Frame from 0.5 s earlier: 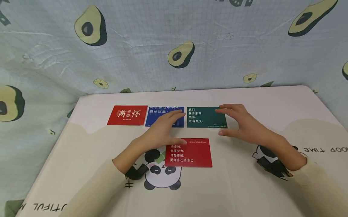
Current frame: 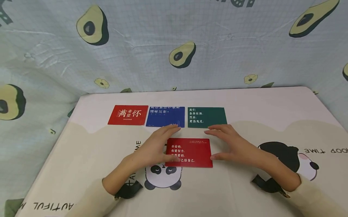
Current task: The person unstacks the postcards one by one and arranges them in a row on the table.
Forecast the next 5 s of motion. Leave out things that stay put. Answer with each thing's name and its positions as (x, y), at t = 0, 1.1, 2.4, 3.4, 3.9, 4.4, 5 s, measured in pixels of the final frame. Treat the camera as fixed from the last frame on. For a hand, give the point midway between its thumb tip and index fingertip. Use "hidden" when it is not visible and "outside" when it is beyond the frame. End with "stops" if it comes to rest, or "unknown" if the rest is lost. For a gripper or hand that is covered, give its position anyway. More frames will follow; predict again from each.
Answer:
red postcard with four lines of white text: (188, 153) (189, 152) (192, 150) (215, 130) (231, 120) (241, 115) (248, 116)
left hand: (177, 144) (173, 150) (177, 150) (196, 132) (209, 120) (221, 115) (229, 116)
right hand: (206, 146) (203, 153) (201, 154) (225, 134) (241, 125) (251, 120) (258, 120)

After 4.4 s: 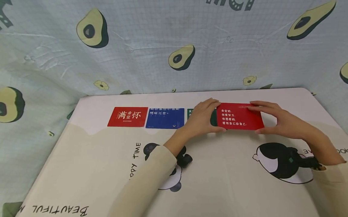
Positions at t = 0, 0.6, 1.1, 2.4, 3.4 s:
red postcard with four lines of white text: (240, 116) (248, 117) (248, 119) stops
left hand: (220, 116) (228, 117) stops
right hand: (250, 121) (257, 121) (258, 122) stops

